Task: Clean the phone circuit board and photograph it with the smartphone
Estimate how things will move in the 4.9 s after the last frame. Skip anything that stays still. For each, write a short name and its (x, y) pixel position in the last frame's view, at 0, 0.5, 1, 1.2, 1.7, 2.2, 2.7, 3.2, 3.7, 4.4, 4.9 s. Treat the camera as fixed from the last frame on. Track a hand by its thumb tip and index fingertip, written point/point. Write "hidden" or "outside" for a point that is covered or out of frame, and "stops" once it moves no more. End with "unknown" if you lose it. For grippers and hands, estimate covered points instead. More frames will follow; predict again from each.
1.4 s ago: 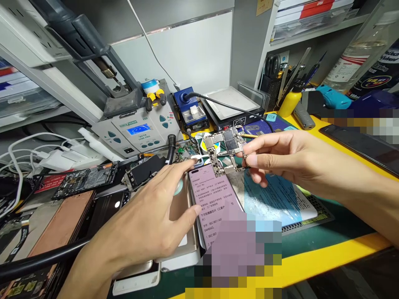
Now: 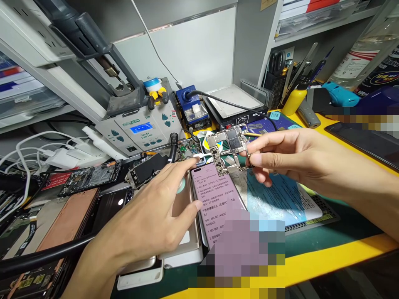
left hand: (198, 198)/(198, 160) (198, 195)/(198, 159) (197, 196)/(198, 160) (197, 194)/(199, 159) (197, 195)/(197, 159) (197, 193)/(197, 159) (198, 186)/(197, 158) (196, 179)/(197, 157) (201, 183)/(197, 157) (203, 188)/(196, 158) (201, 182)/(197, 156)

